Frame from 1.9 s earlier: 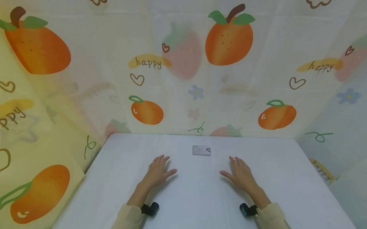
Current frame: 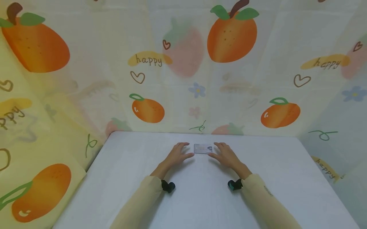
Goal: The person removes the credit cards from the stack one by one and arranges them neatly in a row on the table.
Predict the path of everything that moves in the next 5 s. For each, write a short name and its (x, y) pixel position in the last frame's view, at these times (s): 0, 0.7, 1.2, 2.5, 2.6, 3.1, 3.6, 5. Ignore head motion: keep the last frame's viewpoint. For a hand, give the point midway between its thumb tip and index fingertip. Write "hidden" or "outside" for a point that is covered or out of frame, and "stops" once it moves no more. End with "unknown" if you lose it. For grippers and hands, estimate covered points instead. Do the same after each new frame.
silver-white credit card: (203, 149) (203, 148) (203, 148) (203, 148) (203, 148) (203, 148) (202, 149) (196, 166)
left hand: (188, 149) (194, 148) (195, 148) (196, 148) (196, 147) (195, 148) (193, 149) (187, 166)
right hand: (208, 149) (203, 147) (203, 149) (204, 148) (204, 148) (203, 148) (203, 150) (198, 166)

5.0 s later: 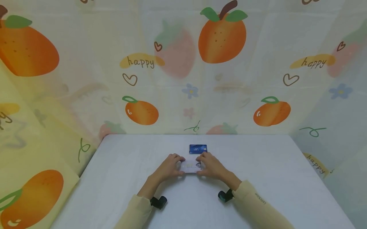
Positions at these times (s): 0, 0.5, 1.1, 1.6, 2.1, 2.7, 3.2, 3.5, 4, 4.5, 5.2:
silver-white credit card: (191, 166) (179, 172) (160, 177) (146, 178) (141, 178) stops
left hand: (182, 166) (170, 173) (152, 177) (138, 179) (133, 179) (133, 179) (134, 178) (134, 178) (141, 167) (161, 159) (179, 154)
right hand: (193, 167) (181, 172) (164, 176) (150, 177) (144, 177) (144, 177) (145, 176) (146, 175) (156, 171) (171, 159) (190, 151)

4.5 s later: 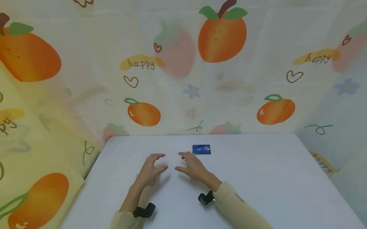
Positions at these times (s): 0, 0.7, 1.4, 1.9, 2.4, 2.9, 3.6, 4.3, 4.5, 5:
left hand: (163, 160) (182, 155) (190, 150) stops
right hand: (173, 160) (193, 151) (200, 149) stops

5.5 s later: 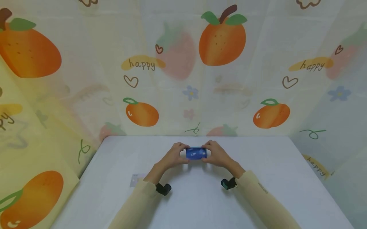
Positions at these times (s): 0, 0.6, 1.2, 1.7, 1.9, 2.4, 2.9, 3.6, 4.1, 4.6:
dark blue credit card: (196, 153) (193, 156) (191, 161) (188, 163) (187, 165) (182, 167) (176, 170) (167, 174) (163, 176) (162, 177)
left hand: (187, 154) (185, 157) (182, 161) (179, 164) (177, 165) (173, 167) (167, 170) (158, 174) (154, 176) (154, 178)
right hand: (198, 153) (196, 156) (193, 161) (190, 163) (188, 164) (184, 166) (178, 169) (169, 173) (165, 176) (164, 177)

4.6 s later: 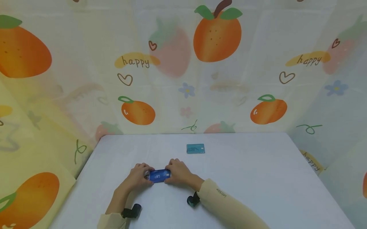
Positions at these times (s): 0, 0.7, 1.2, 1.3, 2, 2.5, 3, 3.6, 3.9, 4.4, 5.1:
left hand: (151, 176) (151, 177) (150, 177) (150, 177) (151, 177) (152, 173) (155, 162) (170, 157) (174, 152) (181, 150) (186, 148)
right hand: (162, 175) (161, 177) (161, 176) (161, 176) (161, 176) (164, 174) (175, 165) (187, 155) (190, 152) (195, 149) (197, 148)

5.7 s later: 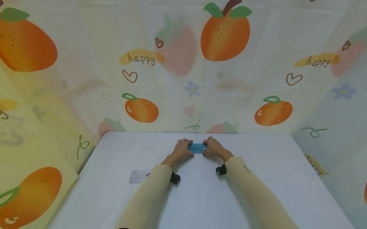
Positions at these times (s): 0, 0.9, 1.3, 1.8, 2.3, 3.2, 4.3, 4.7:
teal credit card: (198, 148) (198, 148) (198, 148) (197, 147) (197, 148) (195, 149) (191, 156) (188, 159)
left hand: (190, 147) (190, 147) (190, 148) (190, 147) (189, 148) (187, 149) (182, 157) (179, 161)
right hand: (200, 148) (200, 148) (200, 148) (199, 148) (198, 148) (196, 149) (192, 156) (190, 159)

